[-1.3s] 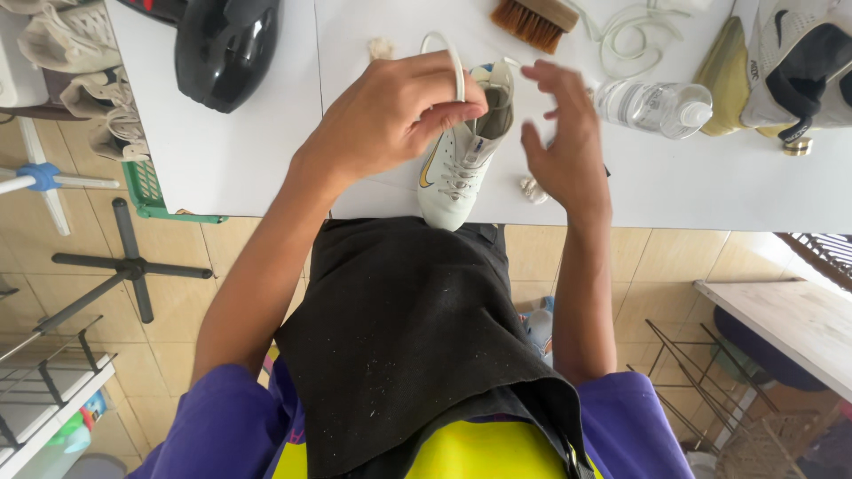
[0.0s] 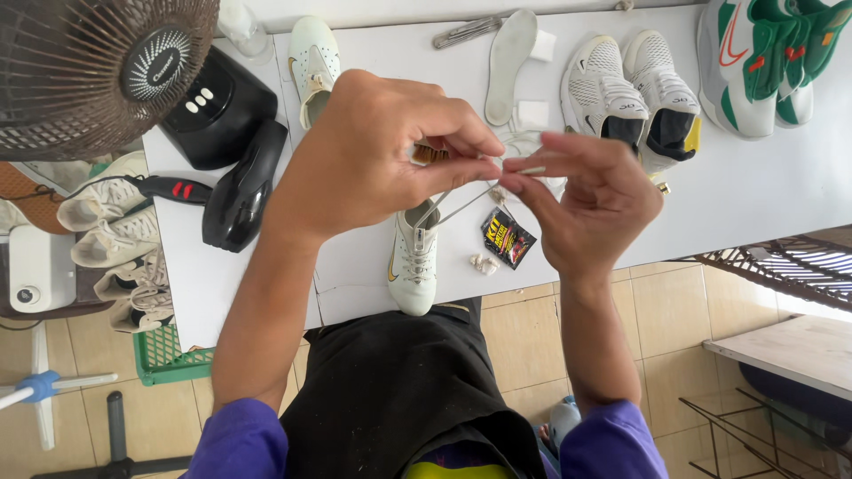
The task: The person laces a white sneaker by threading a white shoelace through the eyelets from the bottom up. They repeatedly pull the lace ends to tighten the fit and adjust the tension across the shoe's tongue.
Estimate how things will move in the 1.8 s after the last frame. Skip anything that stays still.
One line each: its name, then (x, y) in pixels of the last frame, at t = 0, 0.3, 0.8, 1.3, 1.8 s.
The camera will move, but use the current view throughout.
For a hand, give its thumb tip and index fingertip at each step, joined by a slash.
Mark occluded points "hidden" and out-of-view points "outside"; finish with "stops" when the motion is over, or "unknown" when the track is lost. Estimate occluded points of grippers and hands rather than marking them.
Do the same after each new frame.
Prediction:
white shoelace: (466, 204) (472, 206) (474, 200) (435, 209) (421, 259)
left hand: (504, 172)/(490, 162) (514, 175)/(499, 160) (517, 157)/(504, 143) unknown
right hand: (499, 176)/(549, 143) (529, 160)/(530, 157) (536, 132)/(537, 147) (475, 122)/(477, 127) (427, 267)/(430, 259)

